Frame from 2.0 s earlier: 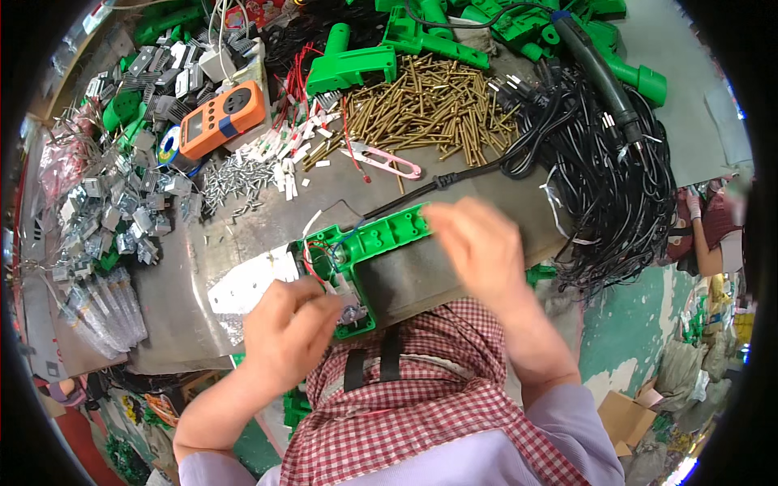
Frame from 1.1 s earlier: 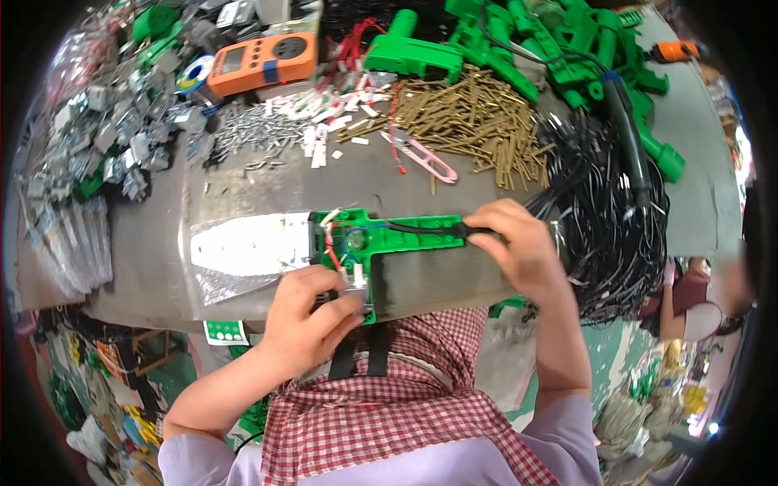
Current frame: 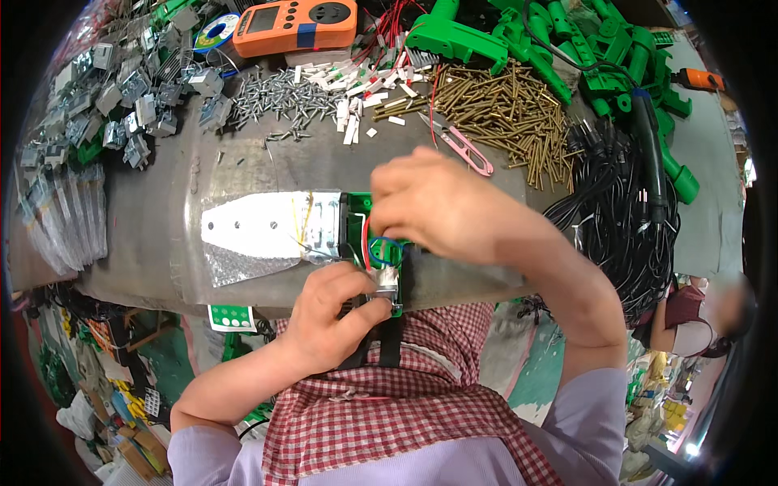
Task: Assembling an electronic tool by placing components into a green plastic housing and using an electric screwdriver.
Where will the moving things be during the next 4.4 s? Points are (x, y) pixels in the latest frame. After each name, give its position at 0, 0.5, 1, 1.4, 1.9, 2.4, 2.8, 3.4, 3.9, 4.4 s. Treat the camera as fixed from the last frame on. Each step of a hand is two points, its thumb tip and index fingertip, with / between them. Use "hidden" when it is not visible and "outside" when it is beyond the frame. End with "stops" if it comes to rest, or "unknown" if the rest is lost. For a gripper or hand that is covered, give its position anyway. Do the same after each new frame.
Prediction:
left hand: (377, 317)/(382, 307) (375, 312)/(382, 289) (375, 316)/(378, 283) stops
right hand: (389, 232)/(386, 230) (387, 240)/(382, 239) (395, 243)/(385, 238) (384, 257)/(378, 250) (396, 262)/(387, 249) (416, 244)/(376, 190) (388, 242)/(381, 223) (406, 247)/(404, 217) (386, 237)/(387, 222) (400, 243)/(390, 216)

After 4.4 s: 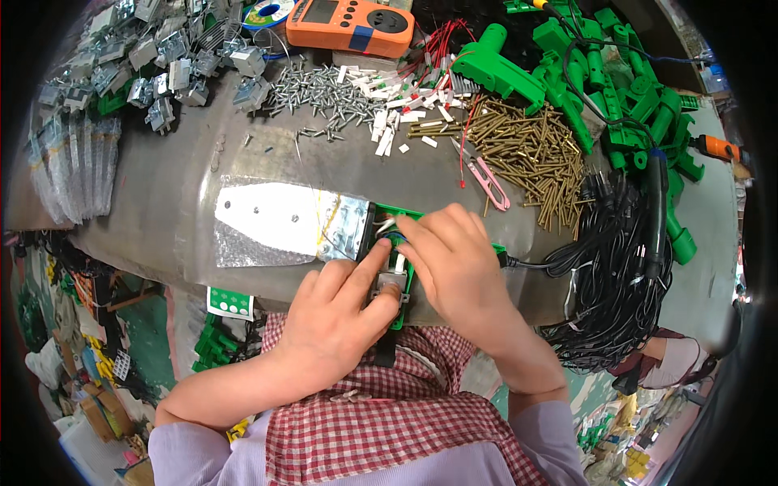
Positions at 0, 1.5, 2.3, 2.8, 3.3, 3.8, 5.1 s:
green tool body with metal heating plate: (385, 228) (386, 231) (387, 233) (393, 232) (390, 236) (388, 235) (352, 245)
green plastic housing cover: (496, 70) (504, 156) (581, 256) (542, 294) (550, 311) (557, 318) (474, 145)
left hand: (378, 316)/(385, 290) (372, 312)/(380, 290) (368, 312)/(378, 287) (372, 307)/(375, 234) (380, 321)/(357, 246) (372, 314)/(362, 240) (371, 318)/(367, 294)
right hand: (413, 259)/(407, 231) (537, 146)/(528, 112) (537, 253)/(523, 206) (521, 275)/(511, 233) (505, 289)/(495, 258) (505, 293)/(493, 263) (397, 250)/(402, 251)

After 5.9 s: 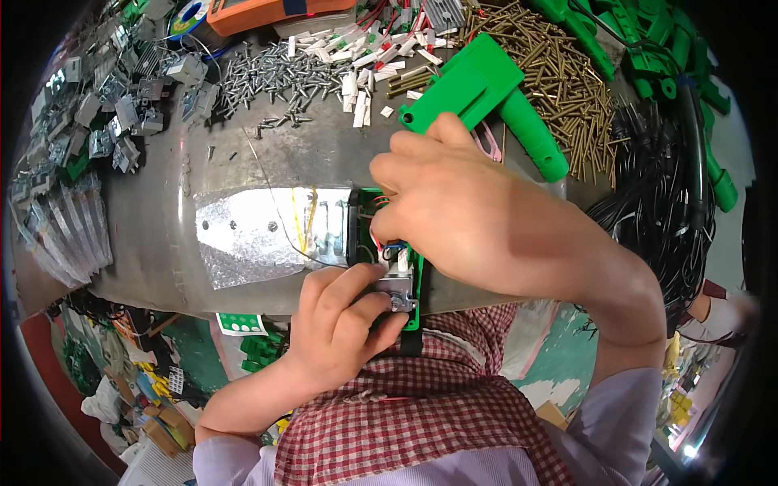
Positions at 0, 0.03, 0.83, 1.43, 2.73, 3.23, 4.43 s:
green tool body with metal heating plate: (365, 226) (365, 226) (370, 225) (384, 224) (383, 223) (377, 222) (387, 218)
left hand: (394, 311)/(382, 295) (394, 310)/(384, 295) (394, 312)/(392, 293) (402, 313)/(399, 292) (401, 310)/(403, 293) (403, 312)/(404, 294) (391, 310)/(398, 274)
right hand: (409, 239)/(414, 241) (412, 239)/(417, 241) (406, 225)/(391, 227) (415, 234)/(402, 227) (428, 247)/(419, 237) (404, 227)/(403, 229) (420, 291)/(410, 250)

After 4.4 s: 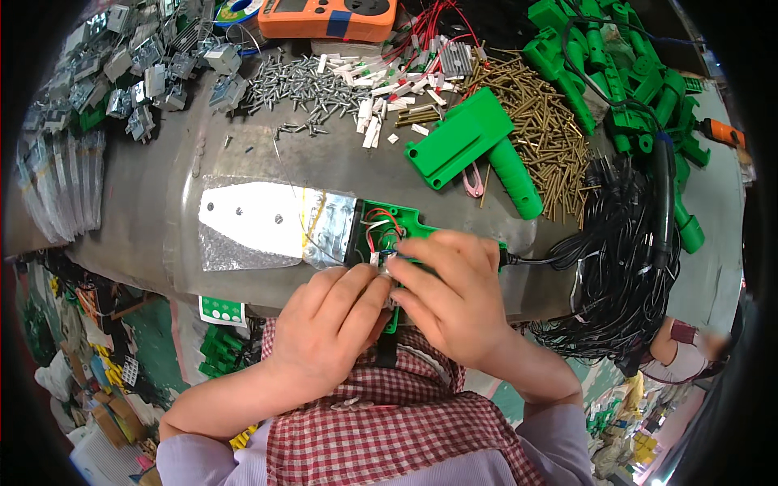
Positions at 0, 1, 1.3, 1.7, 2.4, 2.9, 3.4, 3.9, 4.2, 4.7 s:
green tool body with metal heating plate: (381, 231) (385, 230) (381, 232) (381, 230) (360, 231) (357, 227) (356, 232) (360, 231) stops
green plastic housing cover: (470, 139) (485, 129) (620, 244) (558, 254) (409, 259) (389, 268) (374, 281) (372, 287) (371, 289) (378, 284)
left hand: (370, 317)/(385, 280) (371, 308)/(385, 275) (365, 310)/(384, 278) (366, 310)/(384, 275) (369, 322)/(343, 232) (375, 316)/(337, 229) (374, 331)/(338, 238) (363, 334)/(356, 240) (359, 330)/(359, 240) (359, 333)/(363, 238)
right hand: (400, 300)/(398, 261) (514, 153)/(535, 101) (582, 235)/(576, 183) (532, 250)/(526, 191) (451, 259)/(445, 204) (378, 280)/(399, 191) (372, 306)/(386, 212) (373, 310)/(385, 218) (369, 313)/(385, 218) (380, 306)/(386, 215)

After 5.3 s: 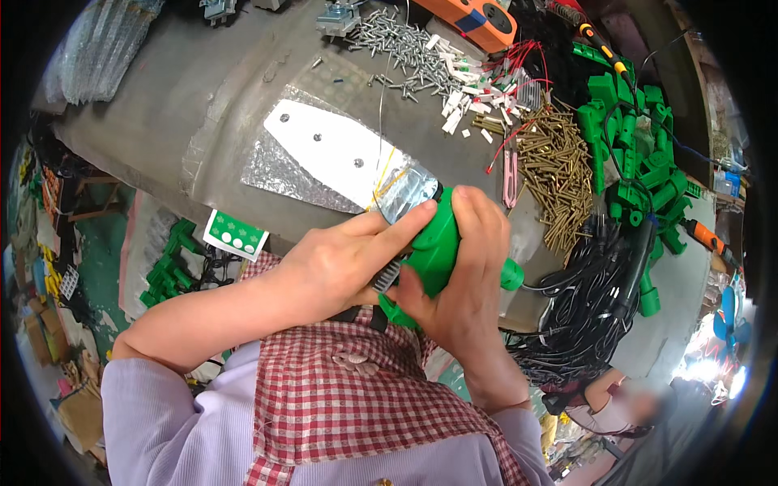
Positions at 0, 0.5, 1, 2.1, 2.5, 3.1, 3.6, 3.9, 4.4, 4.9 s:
green tool body with metal heating plate: (421, 197) (421, 197) (422, 196) (413, 192) (419, 197) (413, 187) (400, 183) (398, 181) (409, 175) (391, 189)
green plastic housing cover: (434, 253) (442, 252) (443, 251) (431, 253) (428, 246) (429, 236) (443, 224) (456, 238) (442, 243) (402, 219)
left hand: (377, 296)/(431, 207) (389, 295)/(430, 206) (380, 297)/(428, 205) (388, 291)/(427, 199) (379, 296)/(430, 204) (378, 284)/(424, 199) (384, 283)/(413, 169) (381, 275)/(421, 172) (381, 273)/(433, 167) (501, 222)/(559, 156)
right hand: (400, 267)/(459, 190) (412, 258)/(459, 187) (436, 233)/(457, 178) (420, 237)/(437, 181) (420, 251)/(446, 174) (416, 240)/(442, 167) (397, 229)/(436, 149) (397, 219)/(423, 146) (414, 210)/(445, 127) (457, 250)/(484, 219)

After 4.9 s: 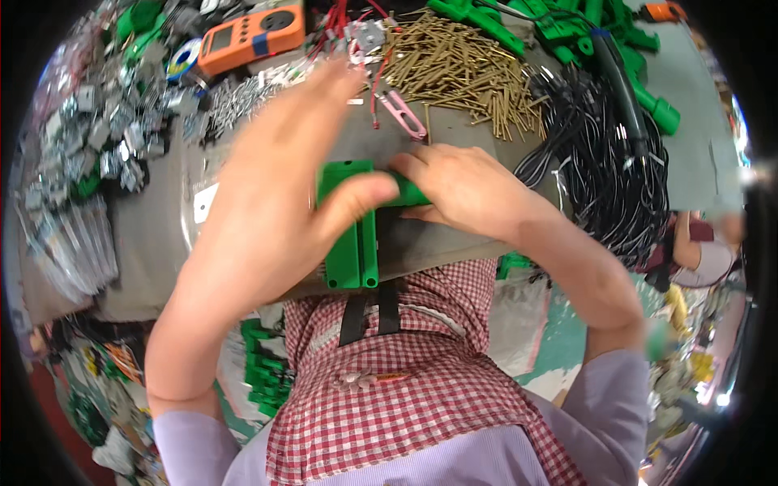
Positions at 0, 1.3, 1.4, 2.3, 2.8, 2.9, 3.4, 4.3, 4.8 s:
green tool body with metal heating plate: (328, 200) (305, 204) (305, 202) (318, 198) (331, 212) (335, 207) (302, 194) (327, 182) (328, 197)
green plastic housing cover: (353, 216) (325, 220) (325, 221) (340, 213) (354, 228) (359, 226) (335, 207) (354, 199) (346, 215)
thin wire with white sleeve: hidden hidden hidden hidden hidden hidden (195, 171) (115, 256) (132, 207)
left hand: (363, 173)/(355, 78) (325, 181)/(306, 162) (333, 192)/(316, 160) (381, 182)/(382, 106) (349, 206)/(317, 185) (350, 206)/(315, 183) (216, 174)/(183, 185) (104, 230)/(120, 245) (319, 211)/(285, 170)
right hand: (411, 209)/(413, 167) (394, 281)/(375, 248) (422, 257)/(412, 222) (381, 211)/(389, 177) (392, 210)/(391, 172) (398, 211)/(397, 173) (292, 145)/(285, 138) (388, 190)/(365, 155) (387, 201)/(368, 164)

